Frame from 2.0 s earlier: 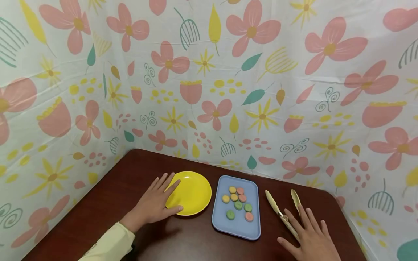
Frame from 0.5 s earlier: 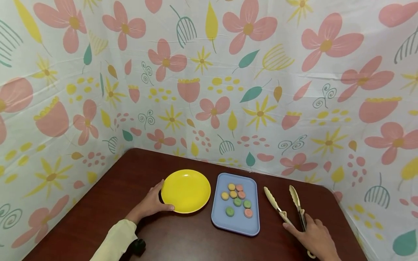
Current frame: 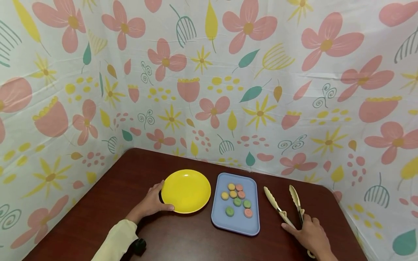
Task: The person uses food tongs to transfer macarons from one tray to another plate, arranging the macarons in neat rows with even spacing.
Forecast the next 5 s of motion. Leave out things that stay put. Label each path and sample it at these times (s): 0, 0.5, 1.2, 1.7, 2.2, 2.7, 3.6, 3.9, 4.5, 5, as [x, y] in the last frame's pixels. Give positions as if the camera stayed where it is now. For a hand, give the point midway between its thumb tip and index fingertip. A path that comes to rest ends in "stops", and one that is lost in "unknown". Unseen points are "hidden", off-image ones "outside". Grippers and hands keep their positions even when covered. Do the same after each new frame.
cream-tipped metal tongs: [292, 215] [295, 213] [309, 214] [306, 215] [296, 219] [284, 222] [278, 224] [278, 223] [272, 215] [256, 202]
pink macaron: [248, 213] [248, 213] [248, 213] [248, 213] [248, 213] [248, 213] [248, 212] [248, 211] [243, 201] [230, 188]
right hand: [301, 221] [304, 219] [318, 219] [317, 219] [307, 224] [296, 228] [289, 230] [289, 230] [283, 220] [268, 207]

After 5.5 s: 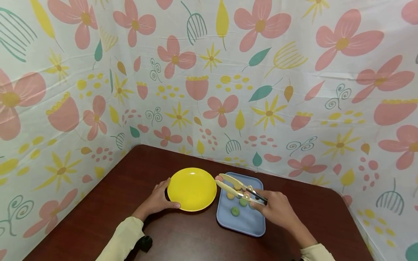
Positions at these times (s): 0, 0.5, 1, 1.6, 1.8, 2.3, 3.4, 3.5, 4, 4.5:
cream-tipped metal tongs: [244, 191] [225, 185] [213, 183] [205, 182] [204, 181] [207, 182] [248, 198] [251, 200] [261, 216] [263, 223]
pink macaron: [219, 178] [204, 174] [194, 174] [187, 175] stops
right hand: [258, 197] [238, 189] [225, 187] [218, 186] [217, 186] [221, 186] [260, 203] [264, 207] [273, 223] [276, 231]

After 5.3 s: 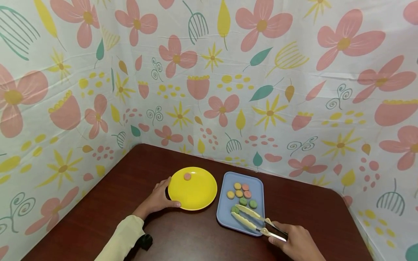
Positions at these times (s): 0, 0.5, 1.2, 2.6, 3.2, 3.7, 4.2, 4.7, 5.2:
cream-tipped metal tongs: [263, 224] [264, 217] [250, 198] [216, 182] [214, 182] [231, 185] [258, 194] [273, 210] [278, 216]
green macaron: [235, 210] [235, 201] [223, 185] [196, 175] stops
right hand: [276, 232] [275, 224] [263, 203] [228, 186] [228, 187] [243, 190] [269, 198] [285, 216] [289, 223]

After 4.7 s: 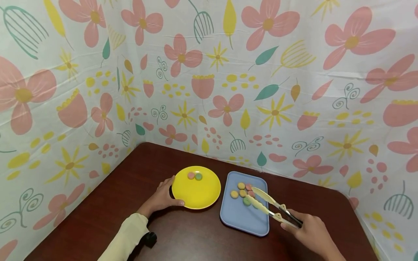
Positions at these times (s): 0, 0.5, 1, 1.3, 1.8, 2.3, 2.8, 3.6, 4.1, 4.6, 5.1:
cream-tipped metal tongs: [278, 210] [282, 217] [283, 218] [284, 218] [285, 218] [283, 214] [274, 199] [247, 186] [233, 183] [228, 184] [233, 185]
green macaron: [256, 203] [256, 203] [256, 203] [256, 203] [258, 201] [256, 196] [248, 182] [222, 175] [211, 174] [208, 177] [207, 178]
right hand: [289, 217] [294, 224] [295, 225] [297, 225] [297, 226] [295, 222] [285, 206] [259, 191] [244, 188] [239, 188] [245, 190]

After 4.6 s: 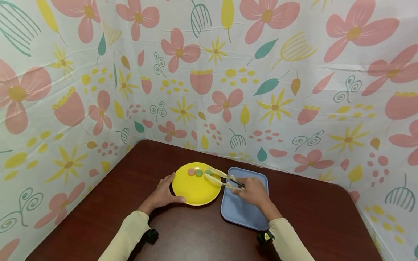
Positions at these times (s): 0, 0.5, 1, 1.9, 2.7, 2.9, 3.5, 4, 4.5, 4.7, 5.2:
cream-tipped metal tongs: [228, 181] [234, 182] [253, 187] [273, 209] [274, 212] [274, 212] [276, 208] [271, 198] [251, 187] [243, 185] [230, 181]
green macaron: [248, 197] [248, 197] [248, 197] [248, 197] [248, 196] [248, 196] [248, 193] [243, 184] [225, 176] [218, 173] [206, 171]
right hand: [240, 184] [245, 186] [264, 192] [286, 215] [287, 219] [286, 219] [288, 215] [283, 204] [264, 193] [256, 189] [242, 185]

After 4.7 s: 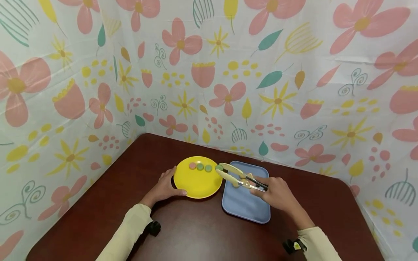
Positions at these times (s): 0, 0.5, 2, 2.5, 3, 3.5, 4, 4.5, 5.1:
cream-tipped metal tongs: [245, 179] [231, 175] [212, 178] [220, 178] [248, 182] [274, 192] [281, 197] stops
green macaron: [219, 167] [207, 166] [191, 172] stops
right hand: [258, 183] [243, 179] [224, 181] [233, 183] [260, 186] [286, 198] [294, 204] [291, 203] [290, 204]

